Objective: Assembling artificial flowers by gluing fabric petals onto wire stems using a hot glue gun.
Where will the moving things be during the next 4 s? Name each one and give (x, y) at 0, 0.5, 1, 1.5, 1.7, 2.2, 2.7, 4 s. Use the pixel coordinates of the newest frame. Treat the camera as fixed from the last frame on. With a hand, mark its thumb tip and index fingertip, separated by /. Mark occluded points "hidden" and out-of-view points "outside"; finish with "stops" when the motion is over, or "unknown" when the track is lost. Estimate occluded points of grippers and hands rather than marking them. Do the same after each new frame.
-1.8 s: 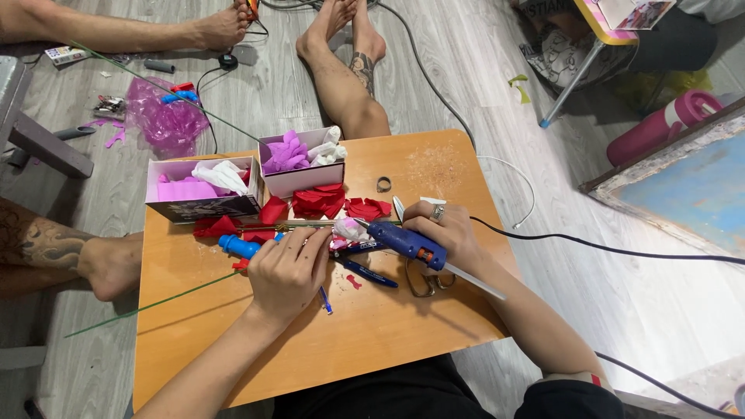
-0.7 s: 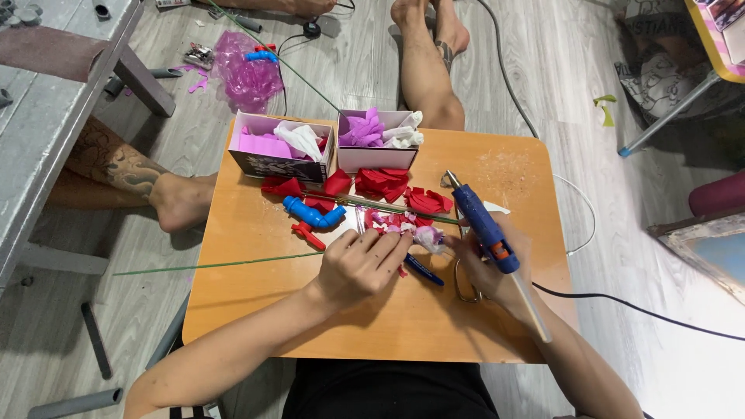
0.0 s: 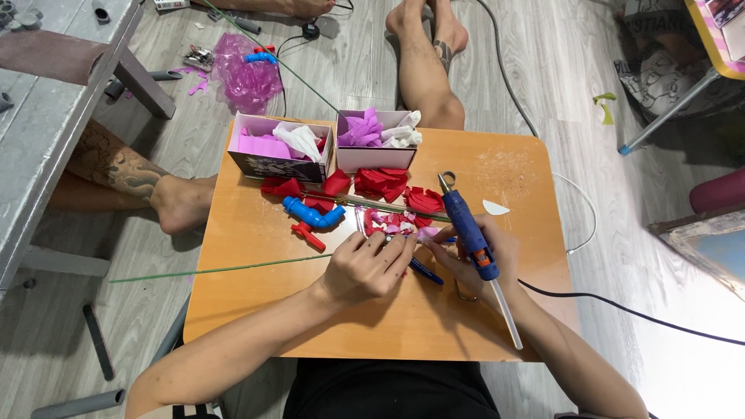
blue hot glue gun: (470, 233) (477, 226) (478, 224) (483, 223) (483, 223) (482, 228) (485, 227) (463, 246)
pink and white fabric flower on green wire stem: (277, 262) (280, 261) (287, 260) (292, 260) (296, 259) (292, 254) (288, 254) (258, 248)
left hand: (401, 250)/(412, 240) (400, 249)/(412, 240) (403, 256)/(409, 241) (403, 245)/(409, 241) (407, 246)/(411, 241) (411, 258)/(408, 240) (409, 256)/(408, 246) (384, 224)/(386, 223)
right hand: (432, 242)/(452, 232) (428, 239)/(444, 234) (428, 241)/(446, 236) (429, 237)/(443, 240) (428, 238)/(443, 241) (427, 240)/(442, 240) (432, 235)/(445, 234) (455, 252)/(455, 242)

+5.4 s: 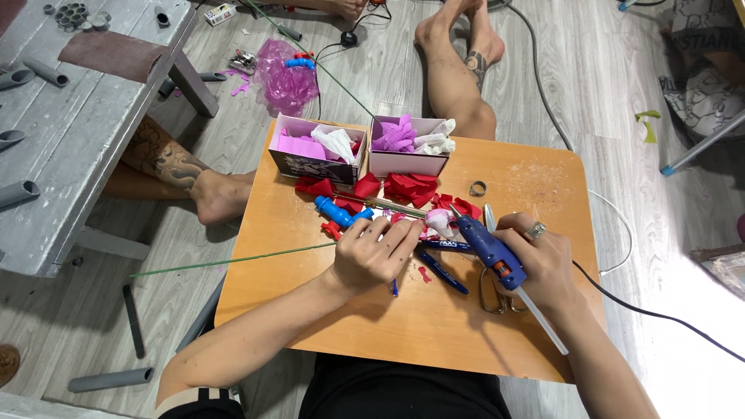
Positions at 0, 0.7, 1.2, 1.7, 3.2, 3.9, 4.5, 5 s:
blue hot glue gun: (490, 250) (482, 253) (472, 260) (480, 254) (469, 262) (485, 250) (486, 250) (481, 253)
right hand: (493, 252)/(495, 243) (486, 252)/(491, 241) (477, 262)/(476, 245) (484, 251)/(482, 239) (472, 255)/(474, 247) (491, 243)/(489, 235) (496, 242)/(490, 234) (489, 246)/(493, 240)

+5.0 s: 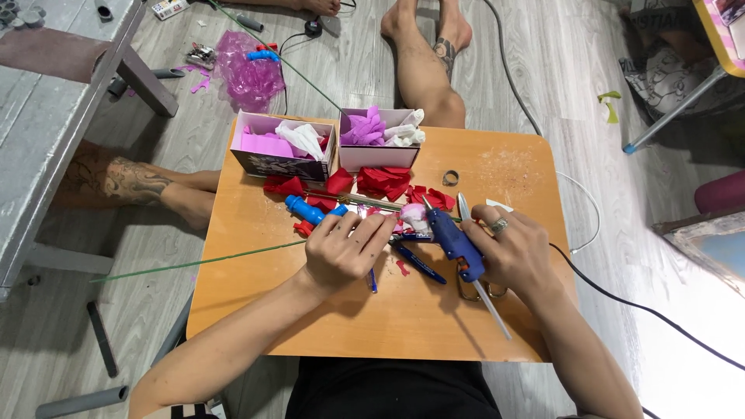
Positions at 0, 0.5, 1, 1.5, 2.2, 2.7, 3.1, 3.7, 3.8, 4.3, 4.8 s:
blue hot glue gun: (455, 243) (454, 257) (457, 260) (460, 261) (464, 254) (451, 257) (460, 243) (458, 245) (459, 244) (447, 257) (453, 258)
right hand: (463, 235)/(466, 229) (464, 247)/(464, 246) (461, 252)/(470, 254) (459, 269)/(475, 255) (471, 263)/(481, 251) (451, 251)/(452, 241) (459, 242)/(463, 230) (458, 243)/(462, 235) (460, 242)/(464, 232) (447, 252)/(448, 243) (453, 251)/(455, 241)

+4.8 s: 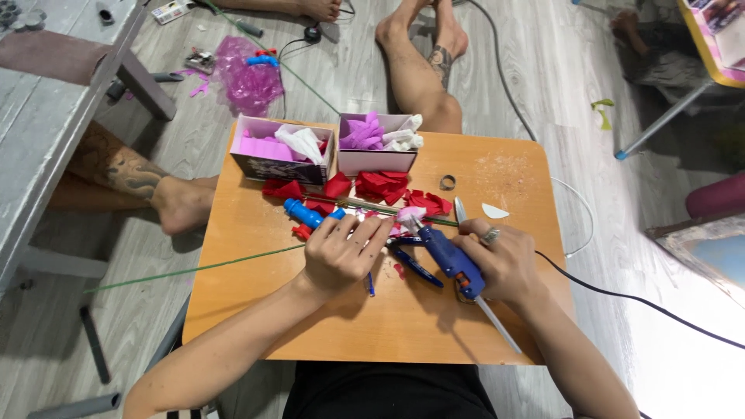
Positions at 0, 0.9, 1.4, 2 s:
blue hot glue gun: (451, 261) (456, 246) (469, 236) (466, 253)
pink and white fabric flower on green wire stem: (258, 256) (280, 253) (291, 251) (280, 251)
right hand: (451, 254)/(453, 244) (458, 244)/(462, 234) (464, 234)/(473, 226) (461, 249)/(468, 240)

